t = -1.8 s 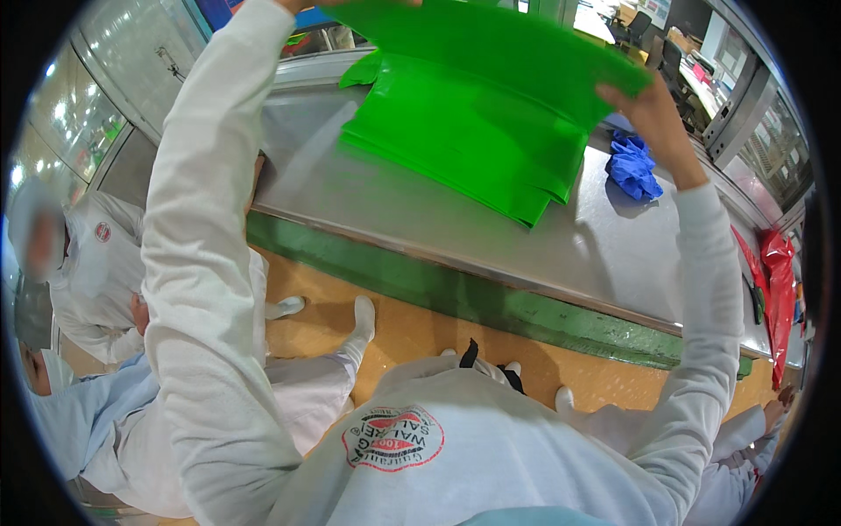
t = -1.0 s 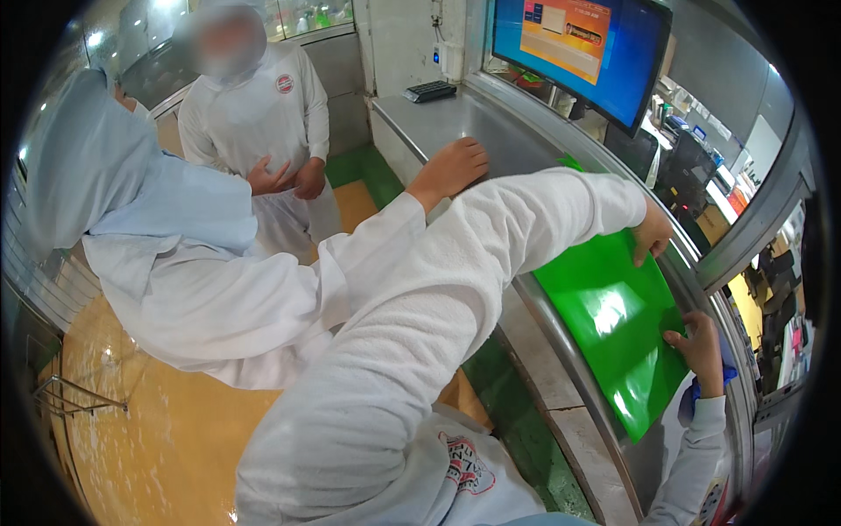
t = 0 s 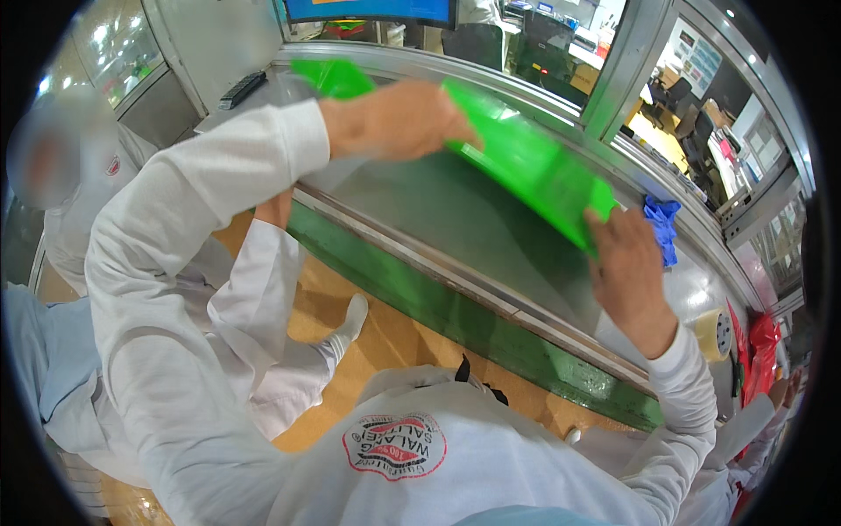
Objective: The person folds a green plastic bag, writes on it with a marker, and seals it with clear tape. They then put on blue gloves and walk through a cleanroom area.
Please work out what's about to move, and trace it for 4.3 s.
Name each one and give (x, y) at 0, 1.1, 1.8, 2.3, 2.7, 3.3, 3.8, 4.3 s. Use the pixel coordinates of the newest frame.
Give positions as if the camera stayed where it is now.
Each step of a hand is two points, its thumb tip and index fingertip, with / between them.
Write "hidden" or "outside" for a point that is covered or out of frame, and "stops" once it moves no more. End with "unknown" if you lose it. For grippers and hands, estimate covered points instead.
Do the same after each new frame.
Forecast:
green plastic bag: (519, 158) (496, 237) (426, 445) (401, 484) (391, 470) (406, 520) (386, 475) (396, 490)
blue disposable glove: (661, 229) (661, 229) (661, 229) (661, 229) (661, 229) (661, 229) (569, 272) (460, 443)
left hand: (437, 135)/(469, 136) (464, 236)/(483, 214) (400, 497)/(413, 440) (418, 525)/(431, 479) (397, 501)/(414, 484) (489, 385)/(485, 367) (495, 386)/(499, 352) (444, 407)/(455, 404)
right hand: (608, 252)/(596, 213) (574, 258)/(581, 205) (492, 428)/(492, 431) (449, 461)/(440, 463) (446, 465)/(448, 462) (440, 495)/(429, 486) (580, 280)/(575, 272) (472, 456)/(466, 433)

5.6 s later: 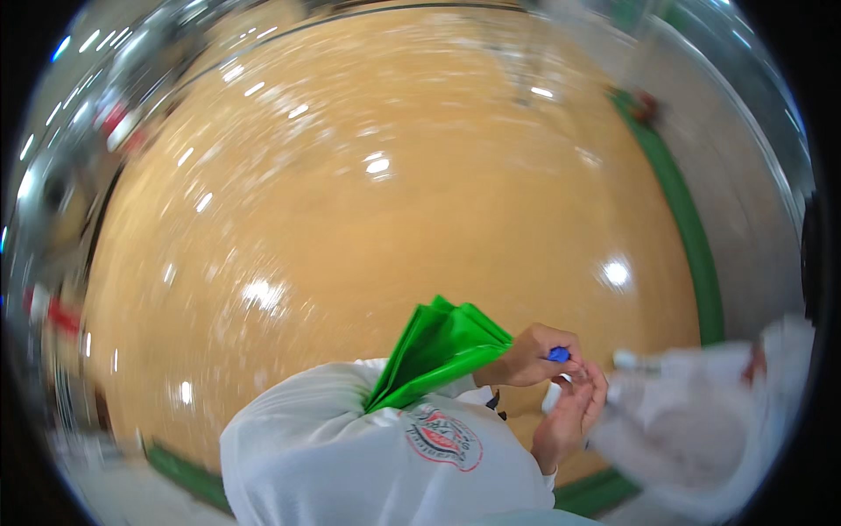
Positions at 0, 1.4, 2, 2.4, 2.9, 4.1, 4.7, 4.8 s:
green plastic bag: (436, 348) (385, 140) (418, 96) (460, 82) (521, 80) (574, 95) (588, 100) (586, 97)
blue disposable glove: (559, 355) (476, 151) (493, 123) (528, 117) (585, 119) (618, 136) (616, 146) (613, 148)
left hand: (573, 373)/(573, 370) (494, 164)/(493, 164) (503, 148)/(501, 145) (539, 142)/(537, 142) (590, 144)/(590, 143) (615, 160)/(612, 162) (608, 167)/(604, 171) (605, 171)/(603, 174)
right hand: (590, 386)/(589, 365) (499, 160)/(502, 153) (503, 143)/(506, 145) (545, 146)/(547, 145) (593, 145)/(595, 142) (685, 118)/(708, 122) unknown

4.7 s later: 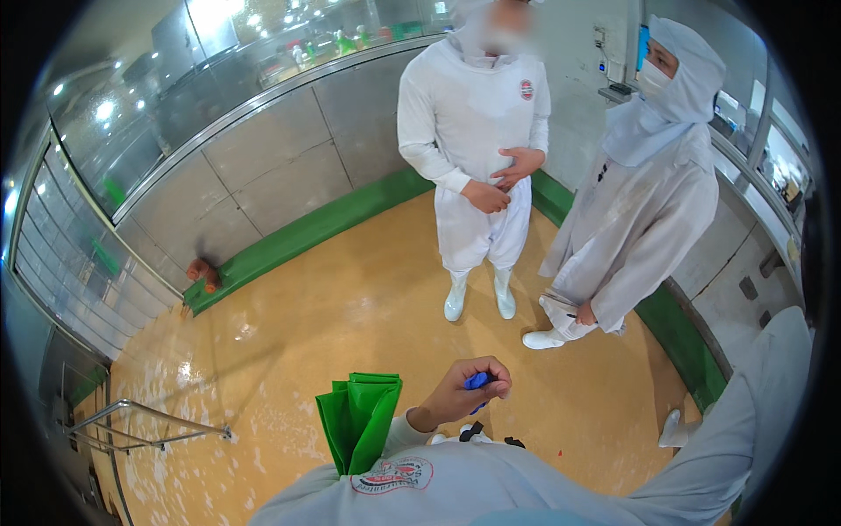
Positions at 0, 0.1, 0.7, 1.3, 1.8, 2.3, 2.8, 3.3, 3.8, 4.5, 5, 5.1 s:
green plastic bag: (357, 418) (357, 423) (369, 423) (393, 426) (424, 417) (425, 445) outside outside outside outside outside outside
blue disposable glove: (477, 381) (480, 385) (504, 392) (529, 387) (549, 365) (506, 350) (443, 442) (397, 493) outside (272, 508) (269, 476) (266, 471)
left hand: (506, 387)/(504, 388) (512, 389)/(509, 389) (530, 399)/(527, 399) (558, 395)/(553, 394) (576, 369)/(573, 369) (534, 339)/(533, 337) (450, 415)/(447, 413) (417, 471)/(408, 469) (367, 509)/(356, 510) (262, 497)/(267, 492) (232, 473)/(240, 430) (227, 468)/(240, 426)
right hand: (792, 209)/(791, 194) (789, 207)/(788, 193) (791, 203)/(792, 192) (786, 192)/(790, 183) (797, 211)/(801, 197) (593, 307)/(599, 263) (465, 421)/(460, 417) (414, 467)/(416, 467) (361, 511)/(356, 508) (271, 497)/(262, 494) (253, 468)/(245, 466) (256, 466)/(249, 464)

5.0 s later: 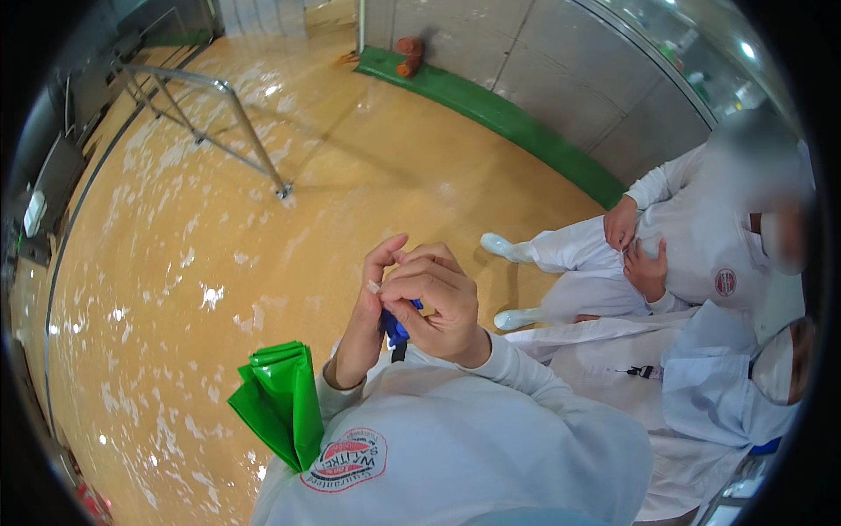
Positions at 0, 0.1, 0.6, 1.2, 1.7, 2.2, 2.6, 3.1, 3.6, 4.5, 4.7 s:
green plastic bag: (280, 400) (276, 384) (278, 346) (272, 343) (266, 325) (245, 223) (277, 145) (268, 97) (250, 106) (249, 102) (248, 96)
blue disposable glove: (398, 325) (386, 310) (352, 245) (378, 236) (371, 239) (339, 172) (366, 145) (347, 107) (348, 102) (350, 58) (346, 51)
left hand: (364, 289)/(403, 242) (348, 270)/(398, 234) (311, 236)/(332, 205) (314, 248)/(322, 229) (315, 238)/(316, 217) (313, 169)/(321, 173) (358, 146)/(367, 141) (342, 99)/(355, 112) (327, 83)/(330, 85) (322, 66)/(321, 60) (318, 61)/(316, 56)
right hand: (384, 298)/(389, 294) (374, 291)/(378, 287) (357, 268)/(370, 228) (392, 235)/(386, 236) (388, 224)/(381, 229) (343, 172)/(345, 171) (364, 145)/(371, 145) (343, 108)/(349, 108) (351, 100)/(356, 105) (353, 55)/(359, 58) (347, 50)/(354, 52)

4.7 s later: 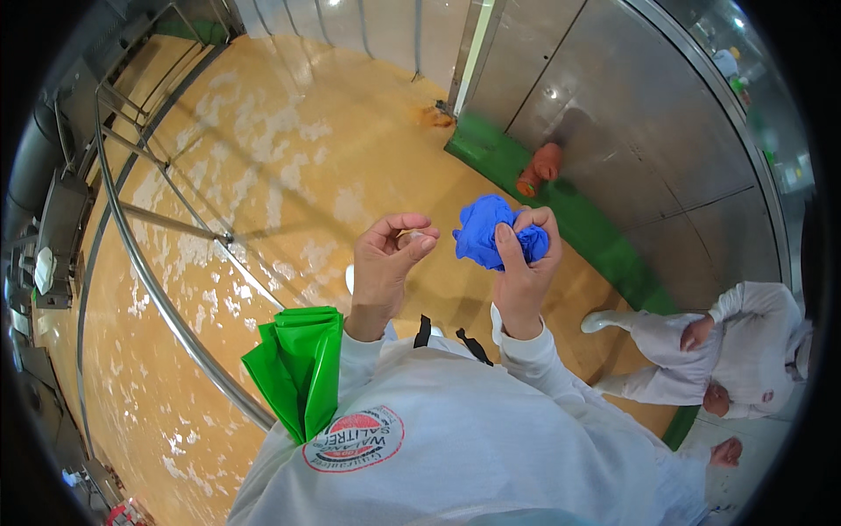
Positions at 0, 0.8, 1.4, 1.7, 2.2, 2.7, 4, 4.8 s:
green plastic bag: (296, 368) (212, 245) (223, 195) (243, 153) (257, 108) (275, 63) outside outside
blue disposable glove: (495, 231) (363, 140) (365, 50) (377, 49) (365, 22) (380, 0) (416, 10) outside
left hand: (426, 241)/(419, 220) (290, 145)/(305, 142) (287, 87)/(294, 83) (302, 62)/(313, 67) (344, 23)/(350, 17) (361, 1)/outside outside outside
right hand: (497, 228)/(513, 236) (361, 136)/(372, 140) (367, 47)/(379, 47) (380, 45)/(390, 46) (370, 20)/(376, 16) outside (416, 9)/(420, 10) outside

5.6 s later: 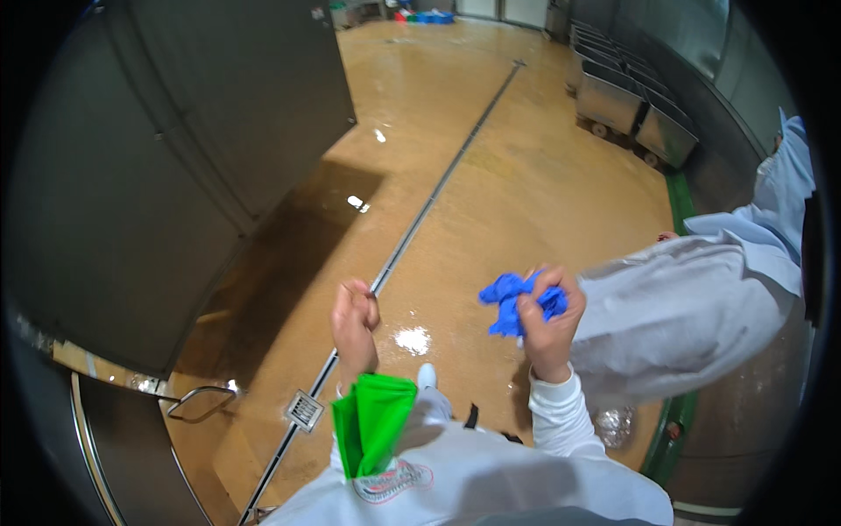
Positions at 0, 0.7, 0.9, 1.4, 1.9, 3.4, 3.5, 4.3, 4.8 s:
green plastic bag: (373, 421) (353, 275) (356, 246) (394, 185) (377, 122) (345, 58) (345, 59) (311, 49) (300, 52)
blue disposable glove: (519, 302) (524, 188) (493, 155) (476, 125) (459, 61) (371, 27) (369, 28) (337, 27) (318, 21)
blue disposable glove: hidden hidden hidden hidden hidden (372, 43) (371, 43) (325, 34) (302, 42)
left hand: (359, 298)/(364, 289) (444, 197)/(446, 184) (426, 167)/(428, 163) (468, 139)/(475, 137) (428, 77)/(431, 76) (365, 32)/(368, 37) (362, 32)/(365, 37) (323, 25)/(325, 27) (306, 35)/(302, 37)
right hand: (525, 298)/(538, 299) (526, 181)/(538, 184) (495, 149)/(507, 150) (476, 122)/(487, 120) (462, 56)/(468, 58) (392, 12)/(373, 20) (389, 12)/(371, 20) (339, 17)/(340, 15) (315, 15)/(314, 15)

